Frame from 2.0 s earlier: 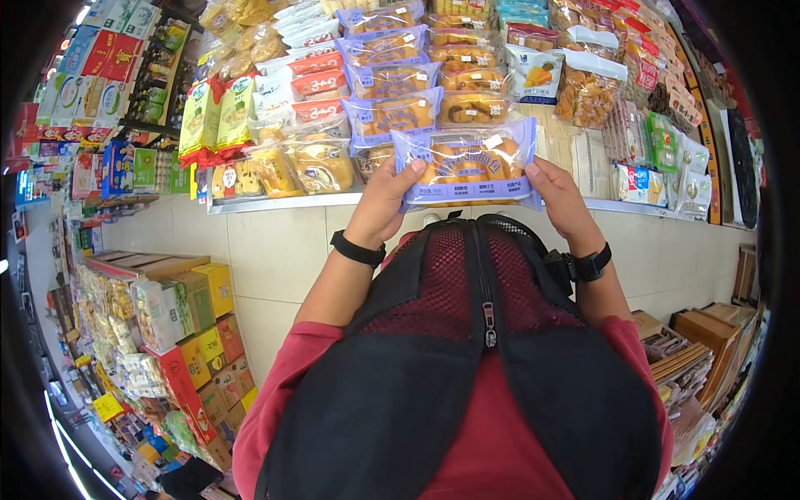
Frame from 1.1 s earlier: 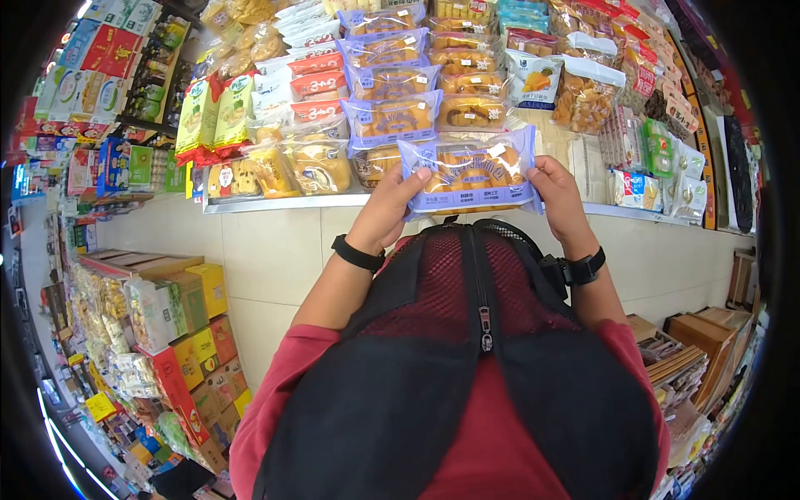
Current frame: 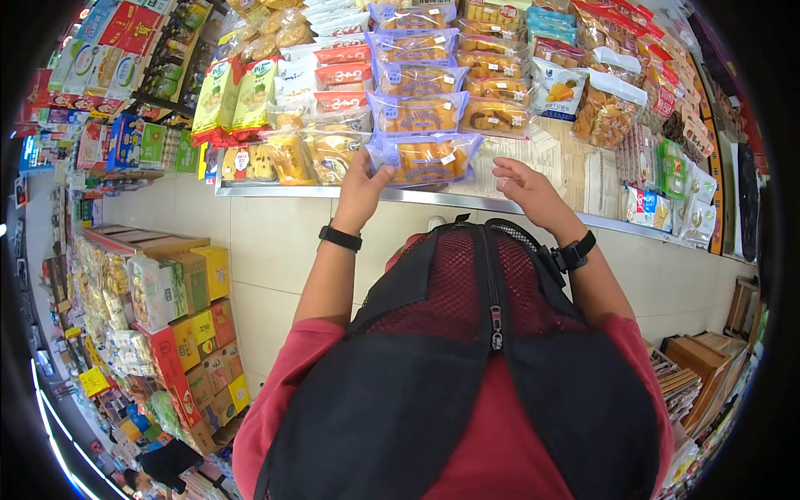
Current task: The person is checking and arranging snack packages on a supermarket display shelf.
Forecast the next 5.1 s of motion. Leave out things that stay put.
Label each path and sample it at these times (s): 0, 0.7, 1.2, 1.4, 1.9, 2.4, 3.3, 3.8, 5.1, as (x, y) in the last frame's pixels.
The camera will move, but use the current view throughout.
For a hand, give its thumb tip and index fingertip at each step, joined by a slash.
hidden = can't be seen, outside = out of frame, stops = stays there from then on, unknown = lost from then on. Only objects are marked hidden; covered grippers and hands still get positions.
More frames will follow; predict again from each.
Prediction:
left hand: (391, 165)/(384, 149) (387, 171)/(378, 159) (389, 177)/(371, 150) (390, 178)/(370, 148) (386, 170)/(352, 136) (405, 172)/(391, 131) (555, 235)/(594, 117) unknown
right hand: (502, 180)/(495, 159) (517, 185)/(512, 177) (518, 189)/(514, 184) (527, 193)/(526, 185) (533, 202)/(535, 194) (527, 203)/(528, 194) (564, 209)/(564, 205) (643, 204)/(638, 186) (647, 202)/(640, 182)

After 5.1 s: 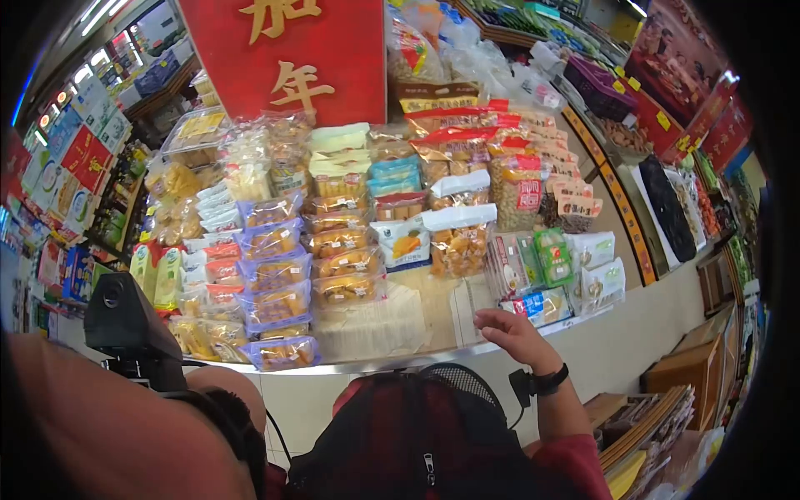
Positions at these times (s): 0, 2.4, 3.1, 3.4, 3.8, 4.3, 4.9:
right hand: (484, 330)/(478, 312) (483, 335)/(476, 320) (477, 336)/(471, 322) (478, 337)/(471, 323) (478, 338)/(471, 325) (466, 341)/(461, 329) (432, 378)/(424, 374)

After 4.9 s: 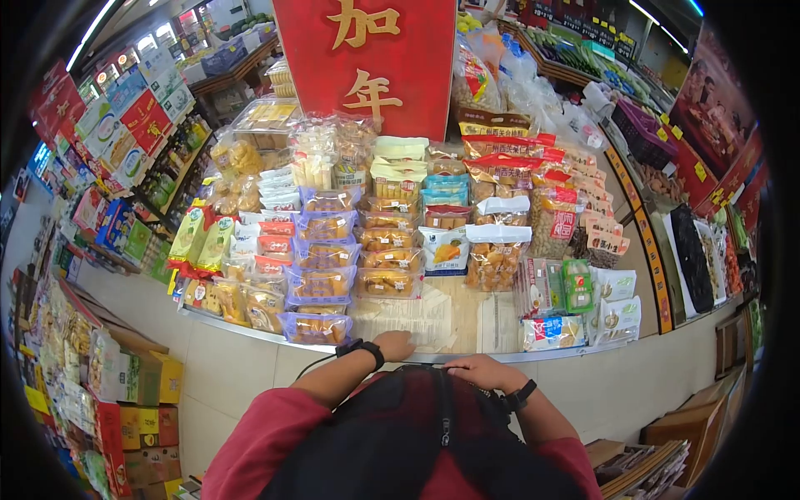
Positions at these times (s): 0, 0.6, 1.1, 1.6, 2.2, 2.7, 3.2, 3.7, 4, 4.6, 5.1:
clear and pink bread package: (388, 284) (388, 284) (395, 282) (394, 293) (394, 299) (422, 311) (445, 338) (449, 330) stops
left hand: (413, 345)/(406, 339) (403, 291)/(399, 271) (390, 283)/(389, 265) (388, 286)/(387, 275) (398, 295)/(397, 286) (425, 318)/(424, 309) (437, 329)/(435, 306) (424, 315)/(418, 304) (423, 313)/(425, 310) (422, 310)/(425, 308) (420, 308)/(403, 283)
right hand: (450, 370)/(443, 367) (455, 357)/(456, 360) (456, 358)/(452, 358) (453, 358)/(451, 357) (454, 356)/(451, 354) (464, 342)/(478, 312) (460, 342)/(470, 325) (477, 327)/(478, 315) (480, 325)/(480, 312) (483, 323)/(480, 307) (477, 328)/(480, 309)

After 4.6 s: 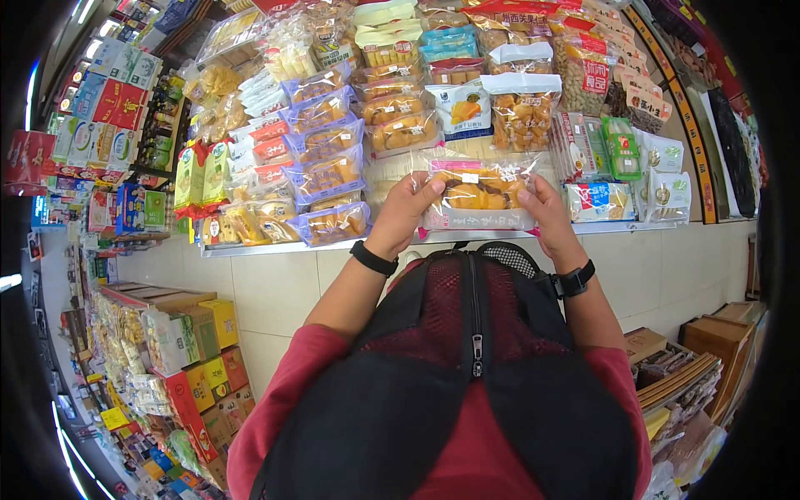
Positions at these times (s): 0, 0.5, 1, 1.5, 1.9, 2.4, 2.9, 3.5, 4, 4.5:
clear and pink bread package: (479, 195) (481, 195) (466, 197) (413, 147) stops
red and white yam cake packet: (569, 147) (569, 147) (569, 147) (569, 147) (569, 147) (569, 147) (569, 147) (569, 147) (580, 151) (573, 192)
left hand: (441, 178)/(446, 176) (439, 177)/(413, 150) (450, 201)/(455, 172) (410, 148)/(408, 132) (407, 153)/(407, 135) (431, 155)/(428, 124) (527, 135)/(520, 106) (577, 154)/(570, 154) (573, 151)/(571, 146) (574, 198)/(568, 178)
right hand: (521, 188)/(515, 168) (514, 195)/(515, 170) (493, 213)/(500, 173) (520, 226)/(527, 201) (538, 234)/(543, 214) (539, 231)/(545, 216) (540, 237)/(545, 215) (540, 239)/(546, 216) (541, 240)/(547, 216) (604, 197)/(583, 191)

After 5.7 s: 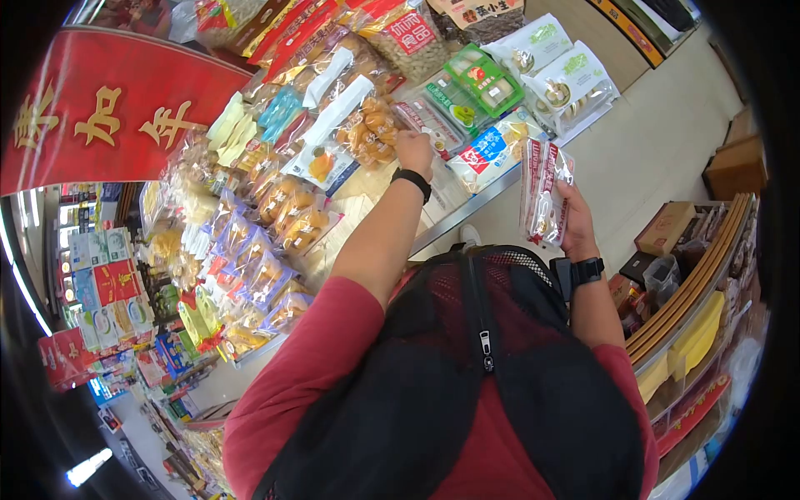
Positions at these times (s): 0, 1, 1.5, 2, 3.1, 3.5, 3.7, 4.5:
red and white yam cake packet: (551, 194) (518, 182) (496, 174) (505, 193) (408, 202) (453, 147) (495, 127) hidden
red and white yam cake packet: (531, 190) (478, 198) (444, 203) (448, 218) (340, 237) (390, 170) (442, 137) hidden
red and white yam cake packet: (426, 127) (388, 205) (390, 203) (388, 202) (336, 220) (378, 177) (423, 168) (427, 126)
left hand: (425, 133)/(420, 132) (399, 222)/(384, 184) (395, 223)/(381, 185) (390, 221)/(383, 187) (337, 231)/(330, 202) (377, 190)/(372, 161) (417, 172)/(418, 155) (421, 128)/(421, 123)

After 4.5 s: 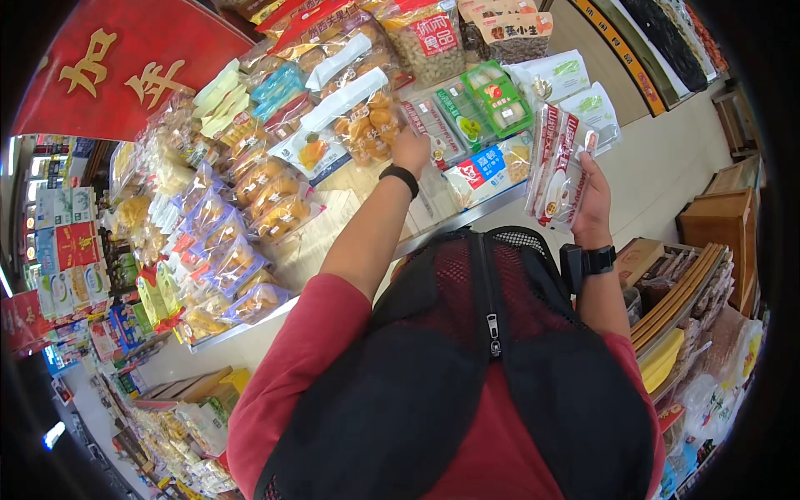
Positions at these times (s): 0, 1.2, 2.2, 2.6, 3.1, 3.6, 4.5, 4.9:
red and white yam cake packet: hidden (508, 157) (528, 164) (518, 163) (470, 149) (432, 129) stops
red and white yam cake packet: hidden (453, 154) (433, 134) (425, 130) (425, 130) hidden hidden hidden
left hand: (423, 133)/(423, 127) (462, 159)/(468, 157) (428, 141)/(426, 150) (435, 144)/(430, 150) (456, 153)/(457, 162) (434, 138)/(430, 146) (436, 143)/(433, 150) (441, 145)/(428, 147)

